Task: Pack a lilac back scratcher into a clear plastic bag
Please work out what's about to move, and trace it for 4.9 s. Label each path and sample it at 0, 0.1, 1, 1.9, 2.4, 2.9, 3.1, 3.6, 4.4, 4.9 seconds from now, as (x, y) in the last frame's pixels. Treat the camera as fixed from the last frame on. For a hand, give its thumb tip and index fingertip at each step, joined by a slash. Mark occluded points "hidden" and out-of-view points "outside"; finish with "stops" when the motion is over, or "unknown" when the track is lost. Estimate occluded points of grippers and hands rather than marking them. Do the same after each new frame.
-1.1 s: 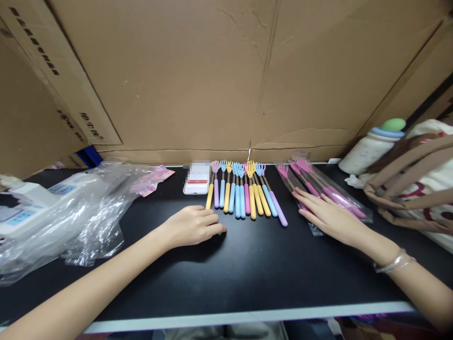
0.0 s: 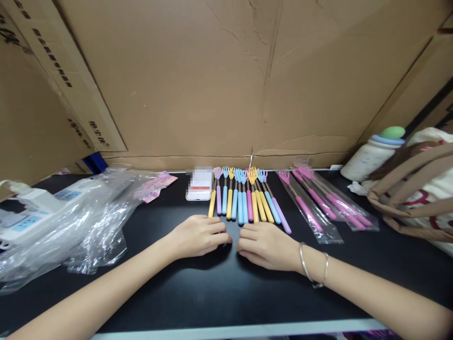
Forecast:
clear plastic bag: hidden hidden hidden hidden hidden hidden (113, 211) (109, 159) (217, 204) (213, 197)
left hand: (223, 237)/(227, 239) (224, 237)/(227, 239) (221, 234)/(226, 239) (225, 239)/(224, 239) (211, 220)/(212, 221) (136, 201)/(132, 190) (136, 201)/(132, 195) (107, 150)/(101, 147) (194, 192)/(191, 194) (174, 171)/(181, 168)
right hand: (240, 249)/(243, 251) (241, 248)/(242, 251) (244, 244)/(240, 251) (245, 244)/(240, 251) (245, 246)/(240, 251) (245, 244)/(240, 251) (246, 245)/(241, 252) (247, 244)/(243, 250) (264, 206)/(251, 211) (254, 218)/(253, 218)

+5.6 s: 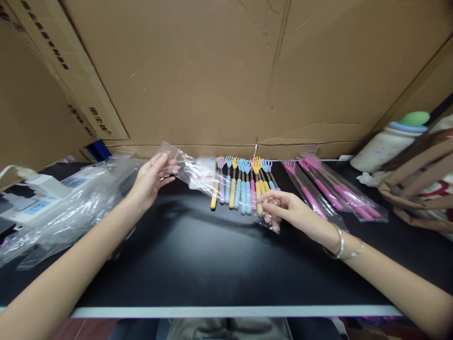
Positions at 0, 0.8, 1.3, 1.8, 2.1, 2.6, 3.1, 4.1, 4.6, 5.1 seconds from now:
lilac back scratcher: (278, 189) (278, 189) (278, 189) (278, 189) (278, 189) (278, 189) (278, 189) (278, 189) (283, 192) (288, 190)
clear plastic bag: (217, 184) (217, 222) (211, 223) (208, 224) (207, 225) (207, 223) (205, 222) (206, 214) (202, 216) (203, 217)
left hand: (169, 155)/(172, 155) (222, 216)/(229, 198) (228, 231)/(238, 212) (233, 241)/(237, 212) (231, 237)/(236, 212) (227, 230)/(233, 212) (227, 228)/(231, 211) (223, 218)/(226, 207) stops
right hand: (261, 205)/(257, 205) (257, 220)/(252, 216) (257, 220)/(252, 212) (258, 213)/(251, 202) (259, 211)/(251, 202) (265, 202)/(251, 200) (257, 214)/(244, 208) (282, 182)/(273, 183) (284, 194)/(282, 193) (287, 193)/(284, 190)

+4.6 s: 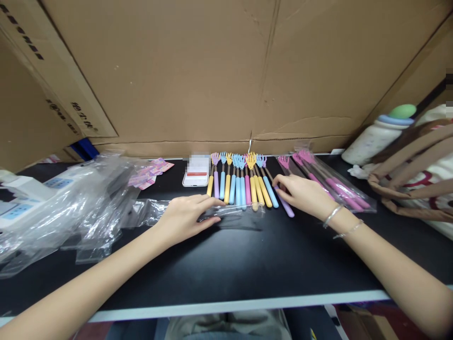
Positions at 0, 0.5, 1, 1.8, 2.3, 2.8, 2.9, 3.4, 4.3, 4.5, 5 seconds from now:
lilac back scratcher: (277, 186) (282, 184) (292, 175) (274, 167) (279, 169) (299, 176) (307, 186) (297, 200) (266, 211) (260, 212) (251, 217)
clear plastic bag: (197, 213) (197, 214) (198, 212) (198, 215) (195, 214) (191, 213) (191, 212) (193, 212) (196, 218) (195, 218) (192, 223)
left hand: (218, 217)/(222, 207) (218, 217)/(222, 206) (217, 218)/(221, 205) (217, 221)/(223, 202) (216, 219)/(221, 203) (213, 216)/(219, 200) (213, 215)/(218, 200) (214, 217)/(219, 200) (217, 224)/(223, 203) (217, 224)/(222, 204) (219, 226)/(225, 209)
right hand: (278, 188)/(276, 188) (282, 187)/(278, 184) (292, 178)/(289, 174) (277, 173)/(269, 168) (274, 175)/(279, 181) (299, 182)/(301, 188) (305, 189)/(309, 198) (299, 205)/(302, 212) (272, 213)/(271, 216) (265, 213)/(263, 215) (257, 218)/(257, 220)

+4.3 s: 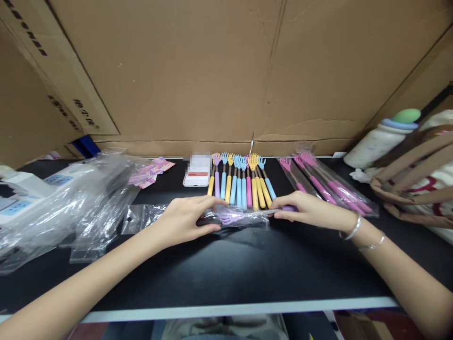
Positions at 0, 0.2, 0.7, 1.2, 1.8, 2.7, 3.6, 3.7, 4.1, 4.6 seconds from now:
lilac back scratcher: (268, 213) (261, 214) (252, 218) (247, 217) (233, 219) (213, 227) (204, 227) (204, 226) (201, 227) (201, 221)
left hand: (217, 225)/(224, 204) (217, 225)/(223, 205) (220, 228)/(225, 210) (212, 221)/(221, 206) (216, 227)/(225, 212) (216, 232)/(221, 217) (219, 238)/(224, 220) (219, 239)/(224, 222) (215, 237)/(222, 224) (215, 226)/(219, 214)
right hand: (273, 215)/(272, 218) (266, 215)/(264, 217) (258, 220)/(258, 222) (277, 223)/(269, 216) (257, 223)/(251, 217) (267, 233)/(262, 227) (262, 234)/(257, 228) (261, 235)/(256, 229) (259, 237)/(254, 229) (266, 205)/(252, 216)

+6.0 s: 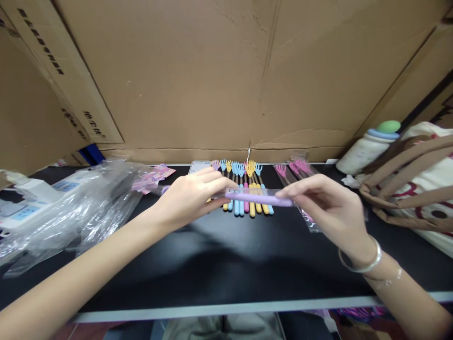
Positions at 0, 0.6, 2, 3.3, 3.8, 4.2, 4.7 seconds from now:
lilac back scratcher: (223, 194) (249, 205) (242, 206) stops
clear plastic bag: (216, 193) (247, 203) (240, 204) stops
left hand: (230, 197)/(231, 192) (249, 201)/(244, 203) (237, 247)/(229, 249) (233, 246)/(231, 246) (230, 239)/(229, 237) (226, 236)/(228, 240) (227, 241)/(228, 244)
right hand: (291, 196)/(289, 195) (254, 254)/(246, 260) (238, 248)/(243, 242) (243, 246)/(244, 248) (241, 246)/(245, 243) (242, 244)/(242, 244) (248, 240)/(243, 247)

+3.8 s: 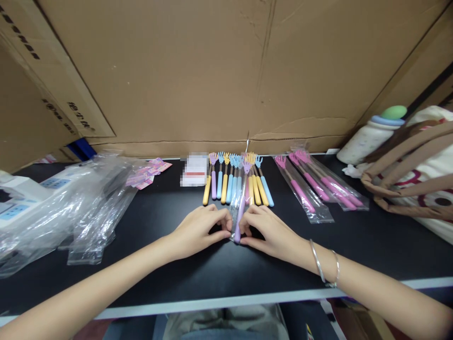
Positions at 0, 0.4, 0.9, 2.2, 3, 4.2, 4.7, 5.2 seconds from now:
lilac back scratcher: (243, 199) (243, 199) (243, 199) (240, 190) (240, 190) (238, 194) stops
left hand: (229, 232)/(228, 231) (225, 230)/(227, 233) (226, 235)/(227, 237) (233, 229)/(235, 219) (231, 218)/(238, 220) (227, 219)/(223, 215) (234, 217)/(228, 212) (231, 213)/(226, 210)
right hand: (241, 239)/(245, 236) (242, 237)/(241, 237) (247, 233)/(242, 240) (247, 227)/(249, 230) (249, 220)/(247, 223) (239, 218)/(249, 210) stops

